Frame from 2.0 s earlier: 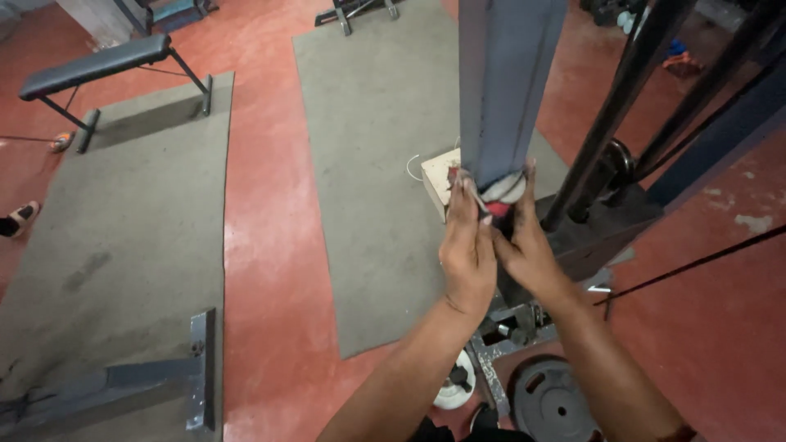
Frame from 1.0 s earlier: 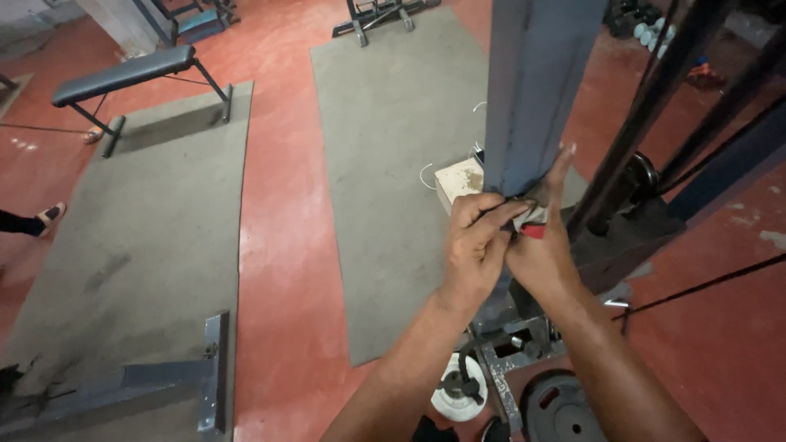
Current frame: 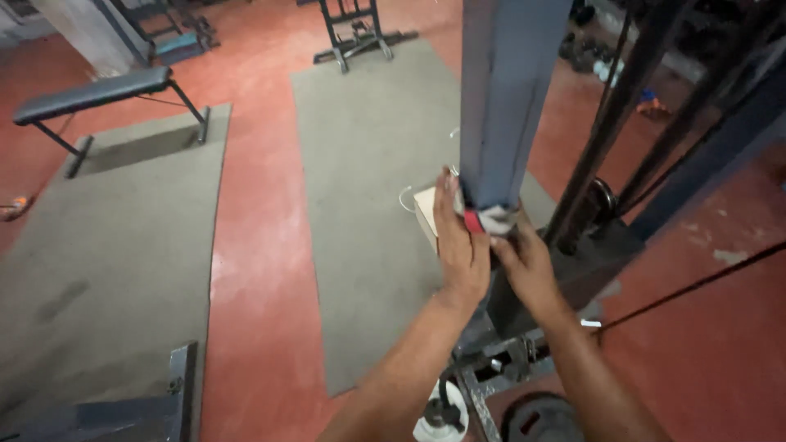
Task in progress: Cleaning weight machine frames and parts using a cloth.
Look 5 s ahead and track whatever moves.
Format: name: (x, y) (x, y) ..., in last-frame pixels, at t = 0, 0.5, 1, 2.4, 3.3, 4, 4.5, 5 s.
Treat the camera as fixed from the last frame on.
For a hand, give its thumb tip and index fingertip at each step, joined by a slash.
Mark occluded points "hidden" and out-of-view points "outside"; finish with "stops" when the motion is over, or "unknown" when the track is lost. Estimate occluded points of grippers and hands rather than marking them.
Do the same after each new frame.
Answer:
navy, grey and red cleaning cloth: (488, 221) (501, 194) (497, 223) (397, 269) (258, 230) (277, 173) (296, 121) (299, 77)
left hand: (477, 219)/(449, 182) (494, 185)/(450, 135) (498, 220)/(463, 171) (401, 273)/(371, 239) (260, 263)/(236, 220) (273, 196)/(262, 163) (293, 143)/(288, 115) (299, 101)/(289, 64)
right hand: (497, 237)/(506, 208) (485, 251)/(518, 223) (485, 257)/(512, 231) (411, 305)/(420, 256) (271, 256)/(271, 223) (283, 193)/(285, 167) (300, 140)/(298, 115) (310, 86)/(306, 64)

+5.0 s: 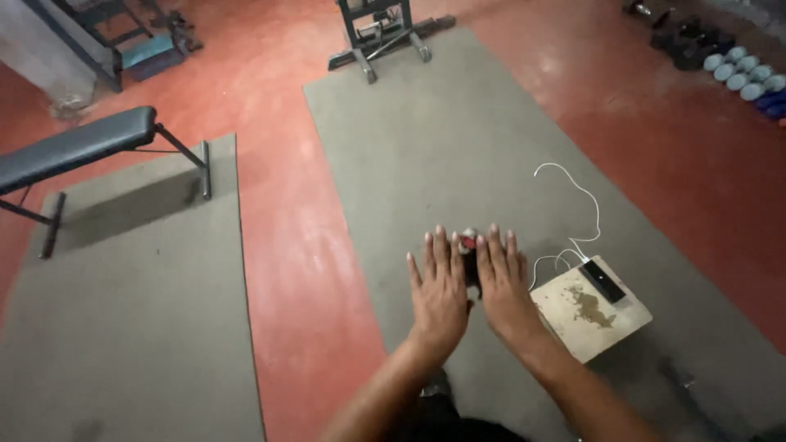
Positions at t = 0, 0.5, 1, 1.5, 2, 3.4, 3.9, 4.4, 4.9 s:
navy, grey and red cleaning cloth: (469, 255) (444, 133) (432, 36) outside outside outside outside outside outside
left hand: (470, 300)/(452, 235) (436, 163)/(429, 107) (436, 75)/(419, 18) (409, 13)/outside outside outside outside outside outside
right hand: (490, 270)/(483, 232) (457, 154)/(449, 120) (445, 49)/(437, 18) outside outside outside outside outside outside

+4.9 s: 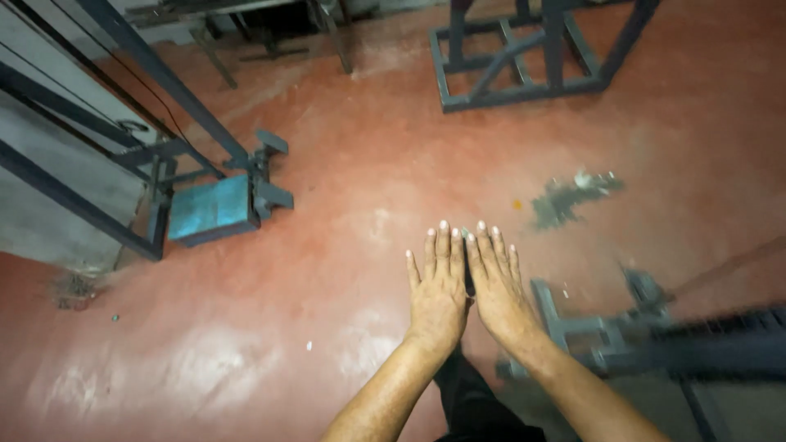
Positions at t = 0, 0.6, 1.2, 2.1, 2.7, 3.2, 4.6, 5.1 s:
navy, grey and red cleaning cloth: (468, 264) (430, 116) (433, 17) outside outside outside (517, 42) (523, 43)
left hand: (469, 297)/(457, 234) (430, 140)/(422, 85) (430, 35)/outside outside outside outside (514, 57)/(513, 43) (517, 64)/(518, 44)
right hand: (481, 281)/(472, 238) (438, 128)/(432, 93) (438, 28)/outside outside outside outside (522, 53)/(518, 40) (523, 55)/(520, 43)

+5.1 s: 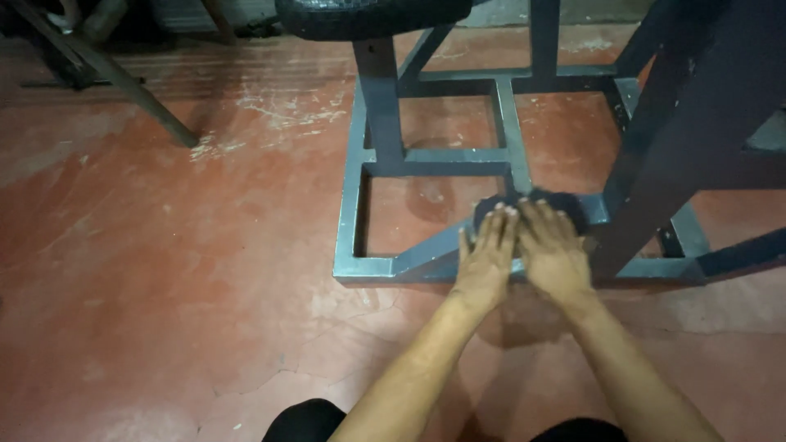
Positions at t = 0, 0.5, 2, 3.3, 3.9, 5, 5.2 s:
navy, grey and red cleaning cloth: (526, 211) (508, 214) (532, 213) (539, 211) (665, 154) (666, 93) (684, 4)
left hand: (500, 265)/(509, 211) (503, 259)/(493, 220) (501, 253)/(497, 206) (535, 267)/(517, 215) (598, 223)/(627, 166) (684, 185)/(654, 101) (736, 118)/(691, 17)
right hand: (521, 246)/(517, 211) (499, 252)/(491, 218) (507, 235)/(504, 203) (530, 239)/(522, 213) (617, 176)/(648, 152) (595, 112)/(635, 82) (595, 110)/(638, 75)

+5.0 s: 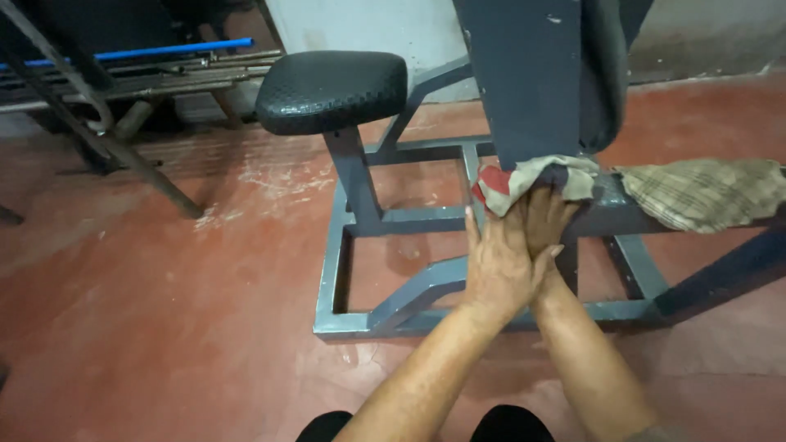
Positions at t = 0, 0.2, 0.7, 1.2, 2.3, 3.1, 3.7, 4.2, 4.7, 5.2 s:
navy, grey and red cleaning cloth: (537, 182) (527, 124) (524, 80) (498, 26) outside (596, 117) (621, 161) (669, 204) (674, 217) (644, 235)
left hand: (556, 253)/(512, 192) (566, 205)/(508, 141) (557, 188)/(489, 118) (559, 155)/(468, 67) (554, 102)/(542, 21) (600, 220)/(580, 108) (637, 268)/(628, 175) (723, 268)/(670, 188) (702, 266)/(673, 198) (615, 281)/(651, 240)
right hand: (499, 194)/(523, 171) (498, 192)/(522, 166) (492, 174)/(512, 137) (464, 97)/(497, 31) (539, 78)/(581, 17) (510, 161)/(572, 120) (563, 218)/(616, 190) (669, 246)/(688, 203) (675, 248)/(681, 219) (609, 267)/(645, 241)

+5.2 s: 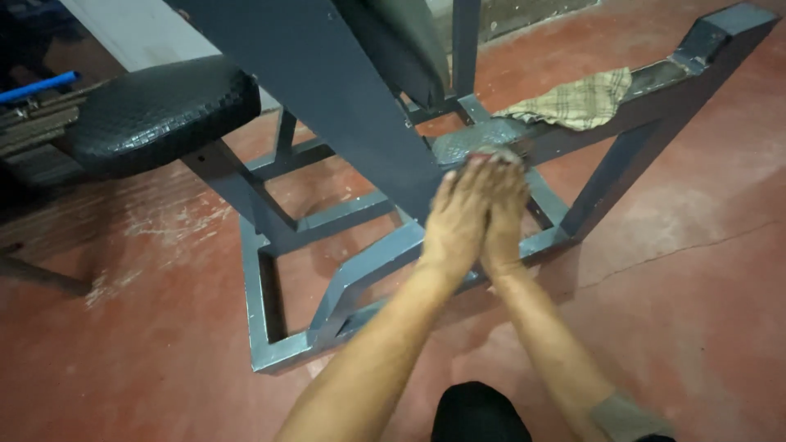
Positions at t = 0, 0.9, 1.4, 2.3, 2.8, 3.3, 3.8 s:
navy, grey and red cleaning cloth: (494, 161) (463, 220) (432, 153) (401, 175) (378, 256) (354, 259) (368, 254)
left hand: (480, 210)/(495, 165) (441, 243)/(458, 210) (422, 210)/(424, 185) (387, 223)/(386, 194) (375, 289)/(362, 244) (366, 304)/(326, 263) (370, 280)/(351, 247)
right hand: (479, 199)/(498, 166) (475, 226)/(472, 207) (429, 192)/(433, 171) (388, 195)/(394, 172) (385, 262)/(368, 238) (355, 287)/(341, 262) (370, 279)/(358, 253)

